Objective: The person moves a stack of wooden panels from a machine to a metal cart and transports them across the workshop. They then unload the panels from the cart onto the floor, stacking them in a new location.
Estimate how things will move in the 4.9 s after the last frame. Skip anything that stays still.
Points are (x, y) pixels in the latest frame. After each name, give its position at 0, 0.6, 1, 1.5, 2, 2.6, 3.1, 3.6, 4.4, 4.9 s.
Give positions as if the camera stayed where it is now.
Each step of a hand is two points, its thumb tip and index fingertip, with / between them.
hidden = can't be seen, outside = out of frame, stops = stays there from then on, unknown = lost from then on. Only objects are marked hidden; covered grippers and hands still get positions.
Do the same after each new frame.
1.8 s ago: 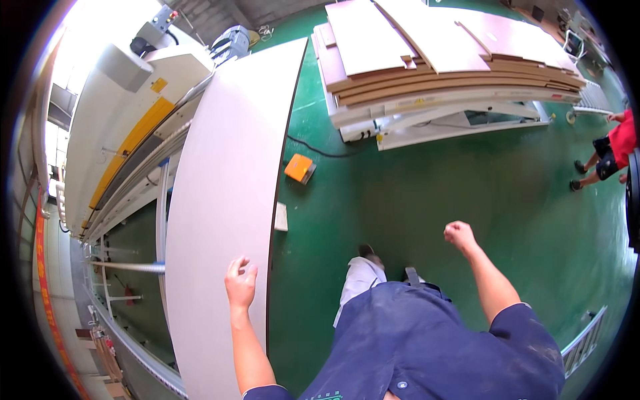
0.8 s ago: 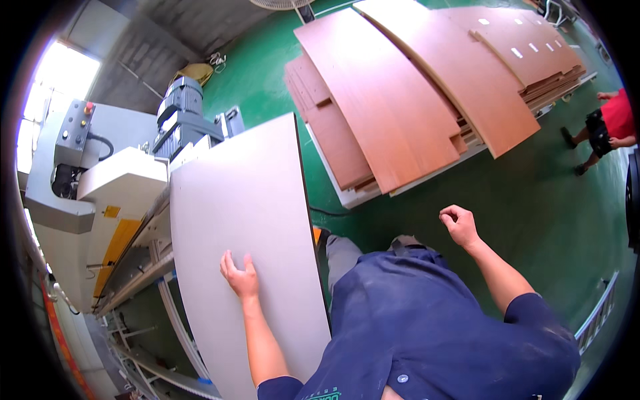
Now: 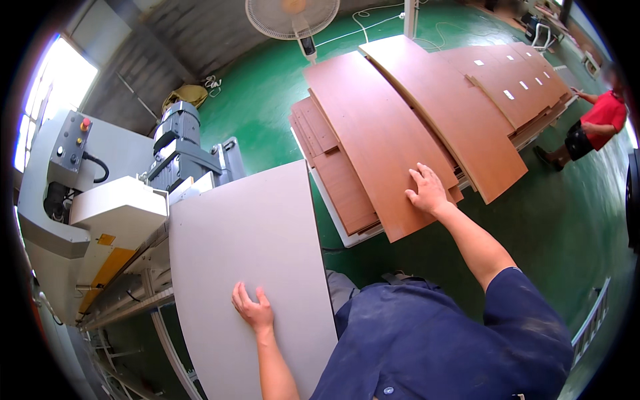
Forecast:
long gray laminated panel: (252, 295) (246, 282) (234, 271) (226, 265) (224, 253) (217, 234) stops
stack of brown wooden panels: (440, 115) (440, 115) (440, 115) (440, 115) (440, 115) (440, 115) (460, 117) (461, 117) (478, 102) (451, 123)
left hand: (257, 290)/(243, 284) (247, 291)/(233, 284) (238, 290)/(223, 283) (228, 289)/(213, 283) (234, 284)/(213, 272) (375, 197)/(361, 180) (359, 170)/(339, 177) (346, 182)/(337, 186) (371, 167)/(348, 157) (475, 276)/(456, 273)
right hand: (409, 191)/(413, 170) (403, 203)/(407, 182) unknown

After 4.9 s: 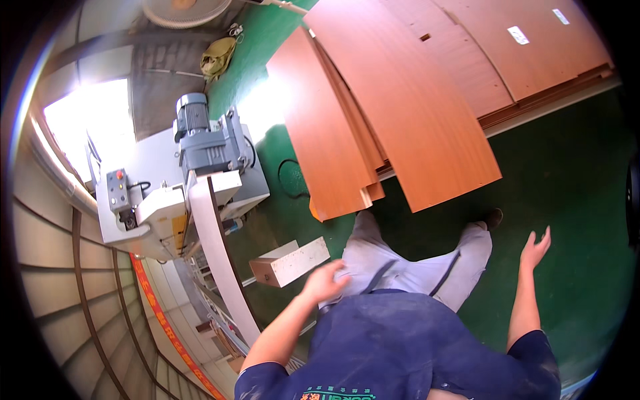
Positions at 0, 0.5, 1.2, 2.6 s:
long gray laminated panel: (222, 265) (196, 229) (197, 211) hidden
left hand: (349, 279)/(343, 266) (208, 183)/(197, 175) (212, 173)/(204, 166) (565, 220)/(566, 199)
right hand: (533, 232)/(547, 226) (417, 296)/(425, 296) (389, 264)/(404, 263) (530, 353)/(531, 352)

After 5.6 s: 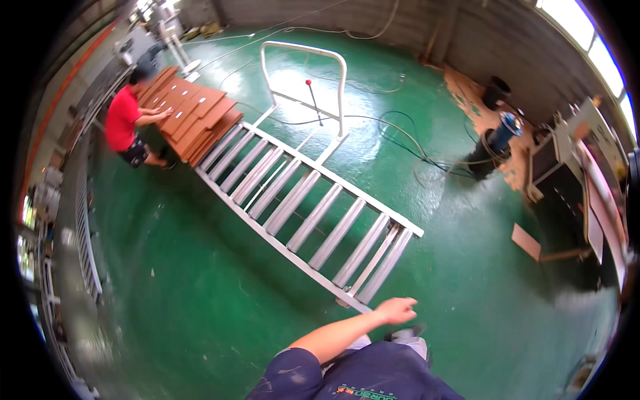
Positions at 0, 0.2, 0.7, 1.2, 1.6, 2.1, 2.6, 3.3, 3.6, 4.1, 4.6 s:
white metal roller cart: (300, 200) (300, 200) (300, 200) (300, 200) (300, 200) (301, 86) (278, 81) (275, 67) (261, 67) (248, 73) (250, 65)
cart lever with red knob: (311, 90) (311, 90) (311, 90) (311, 90) (311, 90) (311, 90) (311, 90) (295, 86) (296, 92) (286, 84) (266, 77)
left hand: (412, 314)/(413, 301) (436, 290)/(432, 281) (414, 282)/(407, 287) (440, 107)/(428, 107) (384, 78)/(373, 81) (336, 48)/(321, 52) (331, 55)/(328, 60) (323, 50)/(322, 54) (317, 46)/(314, 51) (308, 46)/(306, 51) (293, 43)/(292, 46)
right hand: (416, 398)/(415, 396) (486, 335)/(484, 336) (518, 195)/(516, 195) (483, 127)/(480, 121) outside (308, 28)/(296, 30) (279, 41)/(278, 45) (297, 73)/(288, 81) (298, 77)/(296, 83) (285, 74)/(285, 76) (269, 73)/(268, 76)

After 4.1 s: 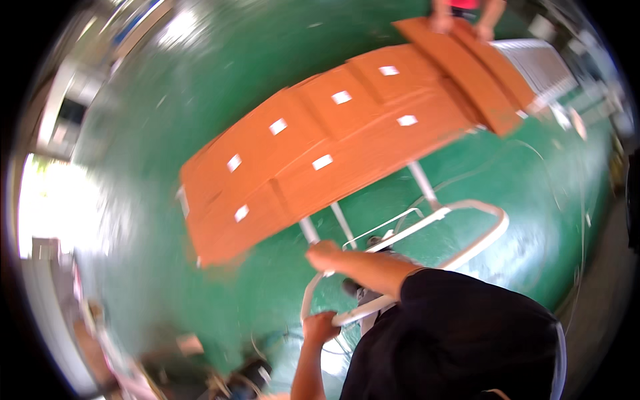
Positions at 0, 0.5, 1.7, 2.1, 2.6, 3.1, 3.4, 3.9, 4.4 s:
stack of brown wooden panels: (335, 135) (335, 135) (335, 135) (335, 135) (324, 146) (312, 127) (321, 119) (319, 101) (318, 75)
white metal roller cart: (360, 205) (375, 214) (392, 195) (380, 195) (369, 205) (346, 189) (339, 181) (331, 155) (309, 125)
cart lever with red knob: (322, 256) (361, 234) (458, 195) (442, 198) stops
left hand: (336, 325)/(335, 317) (378, 310)/(376, 305) (386, 309)/(384, 296) (384, 307)/(382, 297) (364, 295)/(362, 292) (329, 268)/(327, 265) (305, 249)/(303, 245) (280, 208)/(281, 205) (260, 146)/(264, 145)
right hand: (318, 261)/(319, 259) (353, 240)/(354, 238) (460, 198)/(458, 195) (489, 220)/(490, 214) (497, 229)/(495, 228) (472, 220)/(484, 225) (464, 211)/(478, 218) (455, 213)/(462, 223) (398, 189)/(406, 200)

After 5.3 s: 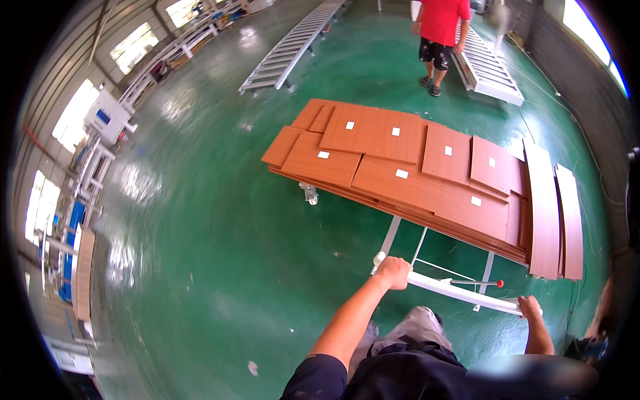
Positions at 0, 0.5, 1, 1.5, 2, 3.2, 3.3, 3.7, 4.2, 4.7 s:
stack of brown wooden panels: (420, 175) (419, 136) (417, 101) (411, 68) (393, 65) (391, 86) (390, 86) (388, 81) (387, 78) (386, 75)
white metal roller cart: (435, 245) (411, 179) (397, 124) (388, 79) (373, 79) (369, 109) (367, 109) (363, 100) (362, 90) (363, 91)
left hand: (399, 279)/(401, 276) (366, 190)/(370, 190) (350, 118)/(352, 120) (338, 78)/(343, 82) (340, 71)/(341, 74) (349, 61)/(354, 61) (347, 60)/(352, 60) (347, 59)/(351, 60) (343, 59)/(347, 61) (341, 62)/(344, 63)
right hand: (521, 298)/(521, 308) (494, 261)/(492, 275) (464, 193)/(467, 209) (431, 106)/(433, 120) (432, 107)/(435, 119) (477, 119)/(477, 130) (475, 118)/(477, 129) (457, 103)/(457, 114) (443, 97)/(444, 107) (446, 103)/(450, 113)

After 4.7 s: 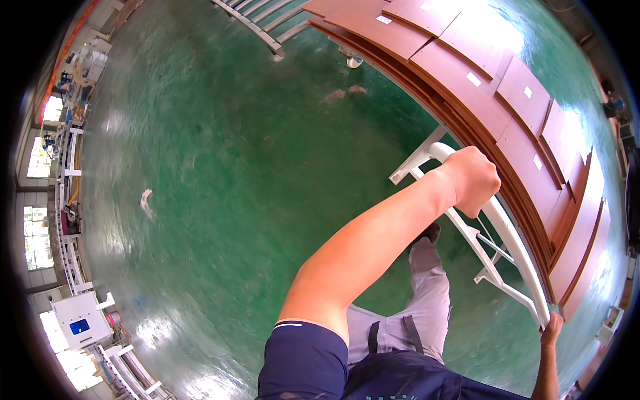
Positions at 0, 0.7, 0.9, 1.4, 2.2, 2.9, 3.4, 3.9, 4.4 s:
stack of brown wooden panels: (495, 100) (496, 91) (496, 91) (497, 89) (513, 101) (564, 129) (545, 111) (545, 111) (519, 98)
white metal roller cart: (475, 200) (478, 190) (477, 189) (479, 187) (494, 202) (517, 203) (514, 181) (506, 194) (501, 165)
cart lever with red knob: (505, 256) (505, 256) (505, 256) (505, 256) (505, 256) (505, 256) (516, 268) (522, 252) (469, 153)
left hand: (467, 198)/(471, 194) (464, 186)/(467, 181) (467, 183)/(469, 179) (463, 187)/(468, 185) (457, 176)/(459, 171) (435, 188)/(438, 185) (425, 195)/(431, 189) (422, 204)/(429, 195) (426, 213)/(431, 200)
right hand: (552, 316)/(548, 322) (550, 314)/(542, 323) (543, 319)/(544, 319) (539, 323)/(541, 320) (531, 316)/(536, 314) (520, 315)/(512, 322) (505, 280)/(513, 272) (510, 254)/(510, 252) (521, 172)/(533, 165)

